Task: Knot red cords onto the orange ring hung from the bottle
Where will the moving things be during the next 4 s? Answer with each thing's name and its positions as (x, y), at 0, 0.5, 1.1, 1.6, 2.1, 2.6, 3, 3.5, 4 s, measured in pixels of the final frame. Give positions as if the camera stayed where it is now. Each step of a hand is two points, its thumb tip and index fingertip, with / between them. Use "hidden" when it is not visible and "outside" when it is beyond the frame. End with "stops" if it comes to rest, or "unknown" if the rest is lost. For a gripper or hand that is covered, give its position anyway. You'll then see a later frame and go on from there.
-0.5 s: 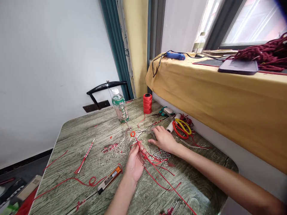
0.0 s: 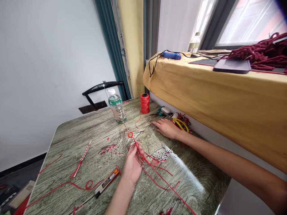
scissors with red and yellow handles: (180, 124) (180, 124) (180, 124) (180, 124) (180, 124) (179, 127) (182, 128) (181, 132) (182, 128)
right hand: (157, 130)/(153, 124) (160, 133)/(160, 130) (163, 121)/(162, 119) (163, 136)/(163, 134) unknown

